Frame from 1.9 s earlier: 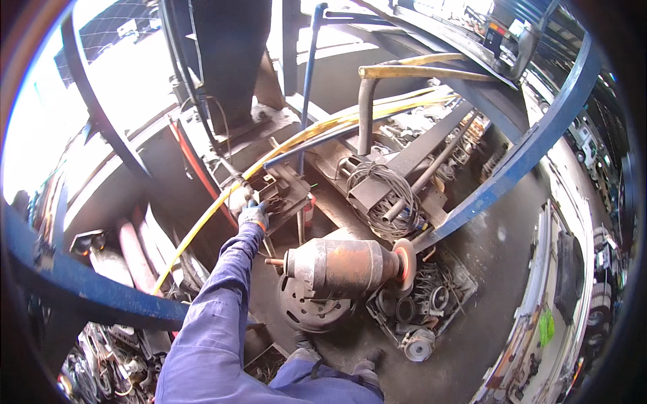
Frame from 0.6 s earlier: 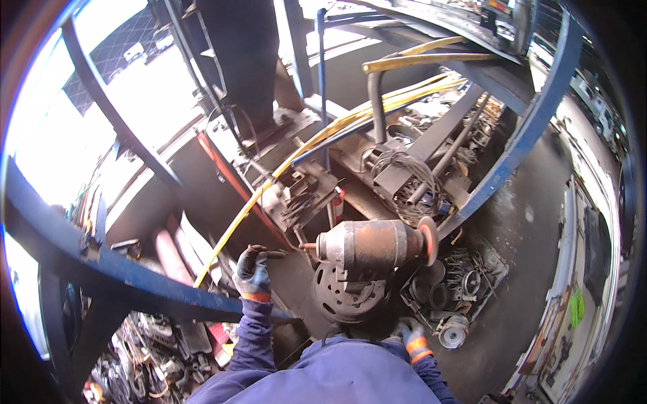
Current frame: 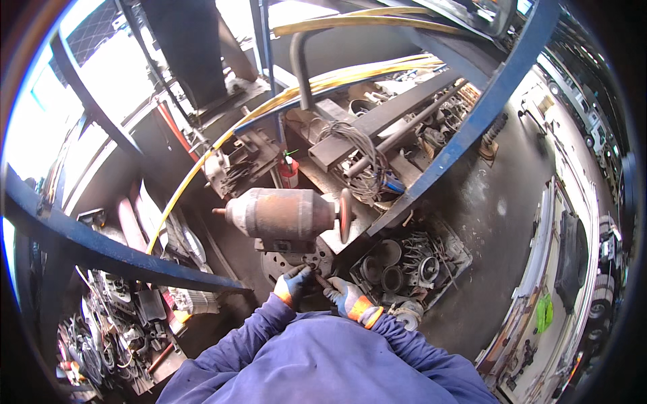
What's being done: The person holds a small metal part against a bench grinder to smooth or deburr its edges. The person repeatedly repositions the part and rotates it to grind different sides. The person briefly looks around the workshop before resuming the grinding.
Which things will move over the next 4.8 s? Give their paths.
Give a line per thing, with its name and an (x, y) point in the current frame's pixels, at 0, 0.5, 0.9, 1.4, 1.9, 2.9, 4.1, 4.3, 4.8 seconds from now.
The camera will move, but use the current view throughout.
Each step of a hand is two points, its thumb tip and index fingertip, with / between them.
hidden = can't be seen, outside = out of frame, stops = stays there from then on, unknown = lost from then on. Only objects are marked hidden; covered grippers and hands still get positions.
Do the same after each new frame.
rusty metal spring with hooked ends: (321, 281) (351, 257) (353, 254) (359, 251) (357, 248) (354, 248) (348, 253) (345, 245) (344, 242)
left hand: (308, 269)/(315, 268) (353, 253)/(354, 253) (360, 255)/(360, 254) (362, 252)/(363, 251) (360, 249)/(363, 248) (360, 251)/(360, 248) (355, 255)/(350, 252) (354, 253)/(348, 250) (353, 250)/(345, 248)
right hand: (324, 290)/(326, 281) (353, 261)/(350, 259) (359, 259)/(354, 258) (364, 252)/(357, 256) (361, 249)/(357, 255) (369, 258)/(362, 246) (353, 273)/(348, 268) (352, 280)/(348, 267) (350, 274)/(343, 267)

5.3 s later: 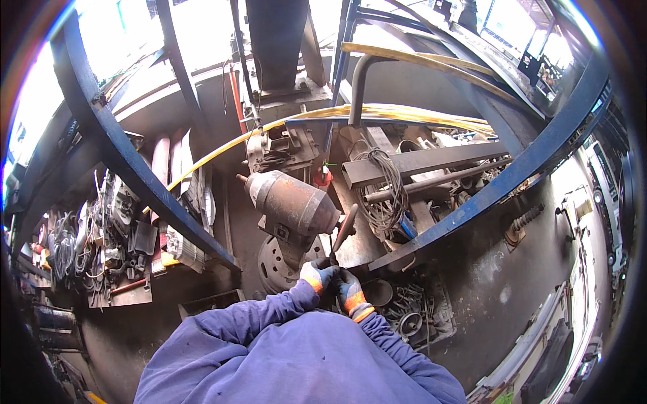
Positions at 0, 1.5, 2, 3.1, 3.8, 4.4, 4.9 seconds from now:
rusty metal spring with hooked ends: (334, 262) (335, 258) (335, 257) (338, 258) (332, 259) (332, 263) (326, 275)
left hand: (337, 268)/(337, 263) (344, 263)/(345, 267) (344, 263)/(345, 266) (342, 261)/(345, 258) (331, 264)/(332, 259) (331, 269)/(335, 265) (324, 279)/(332, 279)
right hand: (331, 275)/(328, 269) (344, 263)/(339, 274) (343, 265)/(336, 270) (343, 262)/(340, 261) (334, 266)/(327, 263) (330, 271)/(327, 268) (321, 287)/(329, 284)

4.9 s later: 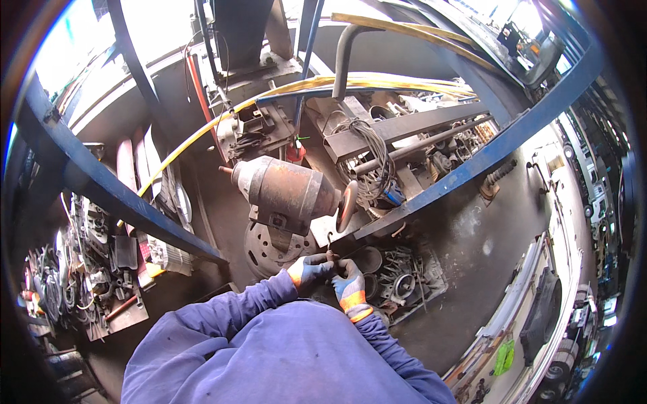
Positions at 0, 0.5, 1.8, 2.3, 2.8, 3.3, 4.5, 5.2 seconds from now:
rusty metal spring with hooked ends: (331, 257) (341, 245) (351, 253) (347, 251) (341, 251) (340, 251) (341, 252) (342, 243)
left hand: (332, 262)/(338, 259) (348, 249)/(346, 251) (357, 253)/(357, 255) (353, 252)/(353, 255) (347, 252)/(348, 252) (345, 254)/(347, 254) (347, 255)/(347, 260) (349, 244)/(350, 247)
right hand: (327, 270)/(333, 265) (343, 259)/(347, 254) (352, 262)/(357, 260) (348, 261)/(353, 260) (342, 262)/(349, 259) (341, 264)/(348, 260) (348, 258)/(336, 265) (349, 246)/(338, 252)

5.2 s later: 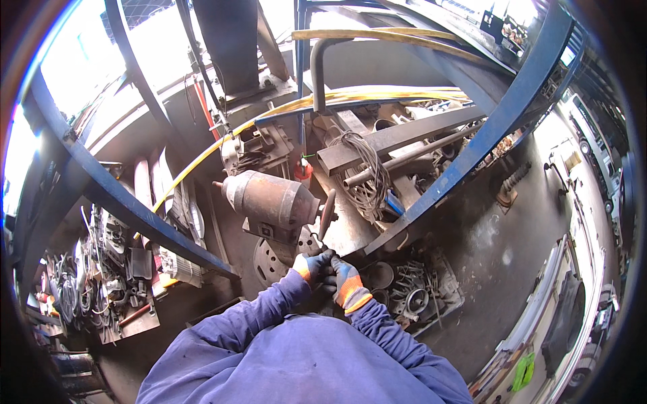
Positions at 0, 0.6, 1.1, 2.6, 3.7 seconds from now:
rusty metal spring with hooked ends: (328, 252) (334, 256) (333, 254) (342, 277) (347, 295)
left hand: (333, 253)/(335, 256) (340, 257)/(342, 263) (334, 250)/(340, 256) (320, 275)/(320, 278) (326, 304)/(331, 295)
right hand: (335, 255)/(326, 261) (342, 262)/(334, 265) (337, 258)/(335, 260) (350, 281)/(350, 279) (365, 297)/(356, 284)

